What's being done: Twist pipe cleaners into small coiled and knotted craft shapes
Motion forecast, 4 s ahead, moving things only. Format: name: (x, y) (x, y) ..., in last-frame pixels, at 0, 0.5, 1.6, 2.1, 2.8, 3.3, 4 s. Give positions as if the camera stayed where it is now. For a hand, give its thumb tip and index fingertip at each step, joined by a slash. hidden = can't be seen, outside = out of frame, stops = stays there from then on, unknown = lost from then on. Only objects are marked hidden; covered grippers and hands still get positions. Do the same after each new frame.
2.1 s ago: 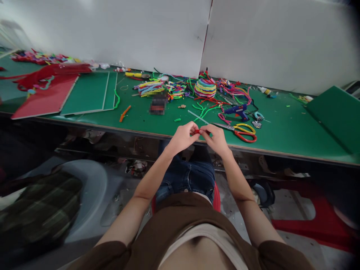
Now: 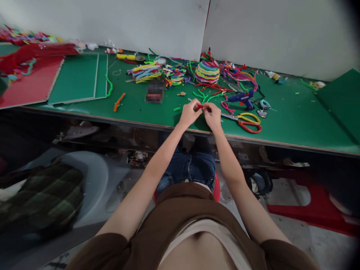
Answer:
left hand: (202, 110)/(202, 109) (201, 104)/(199, 108) (204, 111)/(205, 105) (200, 109)/(205, 103) (202, 110)/(205, 100) (201, 114)/(204, 102) (205, 109)/(201, 110)
right hand: (204, 109)/(201, 107) (205, 105)/(203, 104) (208, 106)/(211, 103) (203, 109)/(205, 107) (204, 109)/(205, 106) (208, 106)/(206, 105) (204, 109)/(202, 107)

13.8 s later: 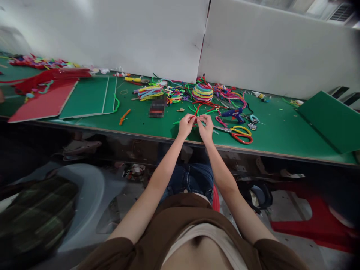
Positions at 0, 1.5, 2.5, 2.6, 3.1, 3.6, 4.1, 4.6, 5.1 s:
red pipe cleaner: (196, 119) (196, 121) (199, 116) (199, 117) (198, 118) (197, 118) (197, 125) (196, 126) (194, 122)
left hand: (196, 116)/(197, 118) (196, 119)/(194, 120) (198, 120)/(198, 116) (197, 119)/(197, 116) (197, 119)/(198, 118) (196, 119)/(196, 117) (193, 125)/(196, 124) (192, 128)/(199, 126) (195, 123)/(194, 124)
right hand: (197, 120)/(201, 117) (198, 120)/(197, 122) (200, 119)/(199, 119) (200, 119)/(199, 119) (200, 119)/(198, 120) (198, 119)/(199, 118) (196, 126)/(197, 128) (193, 131)/(197, 131) (200, 123)/(200, 127)

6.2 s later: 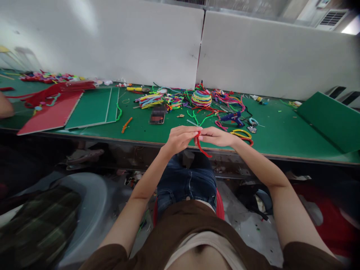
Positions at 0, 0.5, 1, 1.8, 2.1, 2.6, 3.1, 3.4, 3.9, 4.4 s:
red pipe cleaner: (199, 138) (197, 133) (195, 130) (203, 133) (201, 125) (203, 131) (197, 134) (200, 143) (200, 147) (200, 148)
left hand: (194, 136)/(199, 136) (191, 136)/(198, 135) (196, 132)/(196, 132) (198, 134)/(203, 133) (199, 128)/(198, 128) (197, 133)/(199, 133) (194, 133)/(192, 134) (200, 138)/(197, 144) (194, 146)/(195, 148) (194, 148)/(194, 155)
right hand: (198, 139)/(197, 145) (196, 137)/(198, 145) (199, 130)/(201, 134) (201, 137)/(207, 137) (203, 127)/(207, 132) (201, 134)/(203, 133) (203, 139)/(196, 140) (204, 150)/(200, 152) (200, 145)/(198, 145) (201, 149)/(204, 141)

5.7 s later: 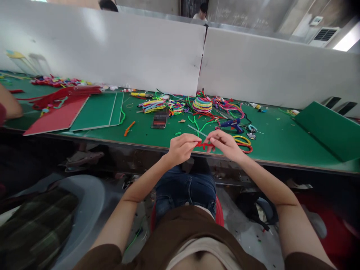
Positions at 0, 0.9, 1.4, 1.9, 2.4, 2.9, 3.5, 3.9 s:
red pipe cleaner: (202, 145) (203, 152) (202, 144) (201, 141) (204, 143) (208, 155) (209, 162) (204, 146)
left hand: (196, 145)/(198, 148) (196, 152)/(197, 154) (195, 147)/(196, 148) (194, 144)/(193, 145) (200, 143)/(199, 143) (198, 157)/(196, 162) (200, 161)/(197, 166) (198, 148)/(200, 150)
right hand: (211, 139)/(207, 141) (201, 157)/(213, 157) (202, 145)/(203, 151) (205, 143)/(201, 142) (214, 146)/(207, 148) (214, 144)/(215, 165) (214, 163)/(219, 161) (208, 148)/(215, 153)

